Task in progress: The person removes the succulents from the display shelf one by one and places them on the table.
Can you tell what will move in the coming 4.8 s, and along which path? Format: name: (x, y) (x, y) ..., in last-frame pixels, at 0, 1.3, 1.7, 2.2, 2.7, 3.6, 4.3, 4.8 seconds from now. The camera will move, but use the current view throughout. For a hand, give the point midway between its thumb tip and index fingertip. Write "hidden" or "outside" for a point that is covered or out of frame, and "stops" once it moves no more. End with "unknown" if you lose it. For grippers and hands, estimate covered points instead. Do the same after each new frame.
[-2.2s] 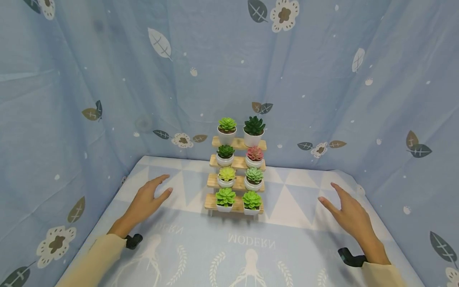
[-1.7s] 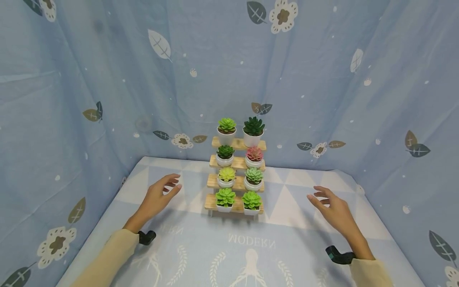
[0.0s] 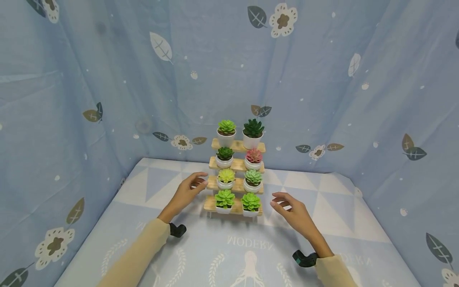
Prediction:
green succulent in square white pot: (251, 205) (251, 205) (251, 204) (251, 205) (256, 205) (276, 196) (287, 187) (290, 181)
right hand: (269, 199) (251, 204) (251, 205) (251, 205) (256, 206) (276, 196) (288, 186) (291, 180)

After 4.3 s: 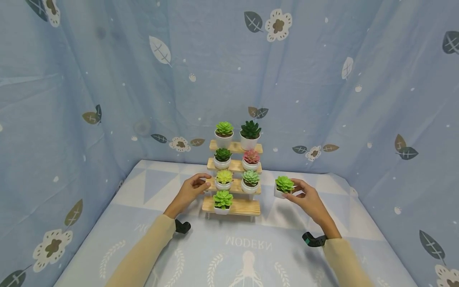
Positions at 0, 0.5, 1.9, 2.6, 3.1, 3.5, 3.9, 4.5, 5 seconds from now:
green succulent in square white pot: (284, 187) (287, 181) (290, 180) (301, 181) (310, 182) stops
right hand: (285, 186) (288, 180) (291, 180) (303, 181) (311, 183) (311, 183) (312, 184) (317, 178) (312, 172)

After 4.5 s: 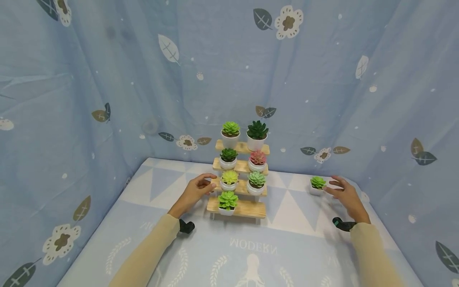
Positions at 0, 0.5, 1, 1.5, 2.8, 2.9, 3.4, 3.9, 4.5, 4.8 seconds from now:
right hand: (326, 181) (321, 175) (299, 178) (279, 186) (244, 201) (241, 202) (234, 203) (229, 203) stops

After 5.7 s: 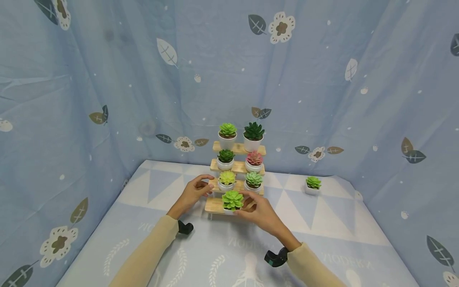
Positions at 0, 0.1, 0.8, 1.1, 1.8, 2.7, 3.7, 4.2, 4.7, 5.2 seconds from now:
green succulent in square white pot: (232, 203) (233, 203) (245, 201) (252, 201) (271, 195) (283, 188) (292, 184) stops
right hand: (233, 202) (234, 202) (246, 201) (254, 201) (271, 195) (284, 188) (294, 183) stops

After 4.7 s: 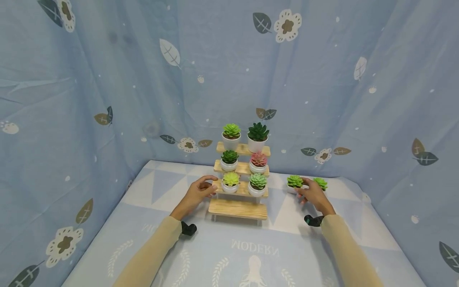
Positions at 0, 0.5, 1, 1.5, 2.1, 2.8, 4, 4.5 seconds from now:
right hand: (296, 183) (297, 182) (299, 181) (303, 175) (293, 174) (274, 181) (257, 185) (256, 183)

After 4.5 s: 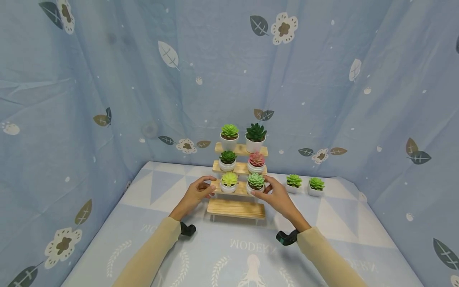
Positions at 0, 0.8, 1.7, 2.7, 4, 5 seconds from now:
pale green succulent in round white pot: (256, 184) (258, 185) (271, 186) (284, 187) (309, 195) (321, 199)
right hand: (254, 183) (255, 184) (268, 184) (283, 185) (306, 194) (320, 199)

